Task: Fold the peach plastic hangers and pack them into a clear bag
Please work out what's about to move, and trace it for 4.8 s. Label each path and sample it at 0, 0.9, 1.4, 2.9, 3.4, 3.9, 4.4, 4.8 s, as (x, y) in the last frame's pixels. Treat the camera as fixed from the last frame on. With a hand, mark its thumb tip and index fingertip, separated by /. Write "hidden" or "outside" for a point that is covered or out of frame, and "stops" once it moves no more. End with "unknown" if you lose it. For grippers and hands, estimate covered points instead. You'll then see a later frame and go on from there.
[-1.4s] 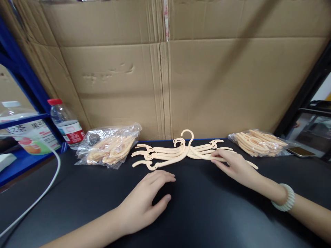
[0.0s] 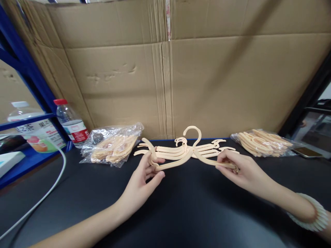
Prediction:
peach folding plastic hanger: (192, 152) (185, 149) (186, 153) (186, 199) (188, 197) (188, 203) (178, 199) (180, 188)
left hand: (163, 171)/(158, 150) (164, 168)/(165, 162) (162, 164)/(162, 159) (180, 181)/(179, 173) (183, 184)/(183, 173) (187, 187)/(185, 181) (177, 183)/(176, 168) (175, 218)/(185, 193)
right hand: (219, 164)/(222, 167) (224, 158)/(219, 156) (222, 155)/(218, 148) (201, 212)/(184, 188) (203, 215)/(190, 195) (203, 229)/(190, 204) (206, 189)/(193, 160) (213, 160)/(208, 157)

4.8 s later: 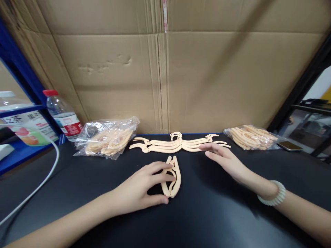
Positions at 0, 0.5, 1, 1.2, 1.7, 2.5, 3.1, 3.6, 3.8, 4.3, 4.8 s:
peach folding plastic hanger: (181, 147) (181, 147) (181, 147) (181, 147) (181, 147) (185, 138) (180, 145) (175, 145) (176, 145) (174, 146) (178, 151)
left hand: (167, 204)/(177, 182) (154, 165)/(158, 162) (153, 166)/(159, 164) (157, 175)/(167, 172) (157, 171)/(163, 168) (154, 167)/(159, 165) (154, 161)/(155, 147) (158, 167)/(162, 162) (158, 166)/(162, 162) (158, 166)/(161, 161) (159, 160)/(155, 155)
right hand: (204, 152)/(200, 150) (216, 146)/(212, 144) (214, 149)/(208, 142) (203, 168)/(193, 160) (207, 157)/(199, 149) (210, 149)/(208, 148) (208, 153)/(203, 150) (211, 153)/(205, 152) (212, 152)/(205, 152) (206, 155)/(202, 147) (214, 145)/(209, 139)

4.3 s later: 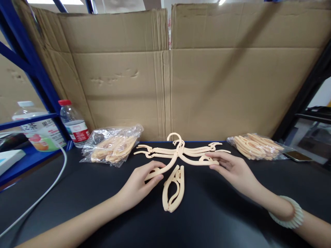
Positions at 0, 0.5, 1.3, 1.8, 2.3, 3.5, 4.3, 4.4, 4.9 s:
peach folding plastic hanger: (174, 189) (174, 189) (174, 189) (174, 189) (174, 189) (174, 187) (172, 183) (172, 181) (171, 180)
peach folding plastic hanger: (178, 154) (182, 160) (185, 196) (187, 198) (187, 198) (198, 185) (191, 185) (191, 184) (189, 181)
left hand: (162, 175)/(165, 169) (163, 169)/(160, 163) (177, 183)/(175, 178) (183, 193)/(182, 183) (181, 186)/(178, 184) (174, 205)/(185, 189) (170, 203)/(183, 192) (170, 202)/(182, 191) (169, 200)/(183, 188)
right hand: (210, 164)/(206, 156) (218, 155)/(213, 148) (202, 197)/(192, 202) (202, 218)/(183, 193) (201, 219)/(184, 205) (200, 190)/(190, 181) (198, 205)/(190, 182) (197, 203)/(190, 182) (199, 198)/(189, 185)

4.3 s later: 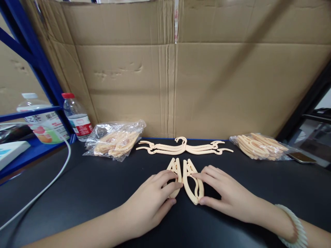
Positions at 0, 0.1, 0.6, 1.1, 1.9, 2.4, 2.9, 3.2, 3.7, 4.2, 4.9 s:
peach folding plastic hanger: (185, 149) (185, 149) (185, 149) (185, 149) (186, 150) (186, 146) (192, 133) (185, 144) (182, 147) stops
left hand: (171, 198)/(185, 187) (172, 197)/(184, 187) (171, 195)/(184, 184) (164, 169)/(171, 170) (163, 169)/(167, 172) (162, 169)/(166, 173) (158, 163)/(156, 151) (160, 164)/(157, 146) (163, 166)/(167, 161) stops
right hand: (199, 200)/(191, 179) (199, 199)/(191, 179) (201, 194)/(191, 181) (218, 160)/(211, 153) (215, 159)/(211, 158) (216, 155)/(215, 156) (222, 150)/(218, 147) (221, 153)/(216, 151) (216, 157)/(212, 155) (218, 155)/(215, 153) (215, 157)/(212, 147)

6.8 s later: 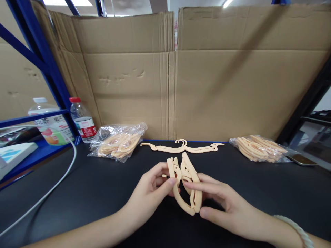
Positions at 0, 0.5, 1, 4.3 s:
peach folding plastic hanger: (186, 186) (188, 193) (209, 168) (201, 177)
left hand: (180, 177)/(180, 172) (182, 182)/(180, 175) (172, 189)/(182, 178) (173, 209)/(189, 207)
right hand: (199, 213)/(183, 185) (202, 223)/(184, 198) (207, 169)/(204, 171) unknown

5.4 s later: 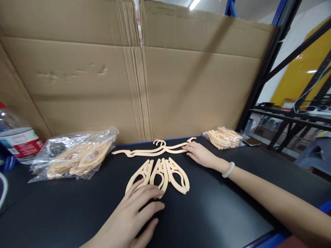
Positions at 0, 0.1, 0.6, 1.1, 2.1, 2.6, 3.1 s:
peach folding plastic hanger: (164, 149) (165, 149) (165, 150) (173, 131) (161, 155) (157, 151) (156, 150)
left hand: (152, 214)/(167, 210) (152, 213)/(167, 209) (150, 214)/(166, 209) (141, 193)/(149, 182) (136, 177)/(138, 169) (135, 174)/(135, 169) (131, 169)/(134, 175)
right hand: (188, 153)/(182, 150) (188, 153)/(183, 152) (188, 154)/(187, 157) (196, 146)/(195, 146) (190, 156)/(188, 155) (190, 157)/(185, 155) (184, 162)/(181, 153)

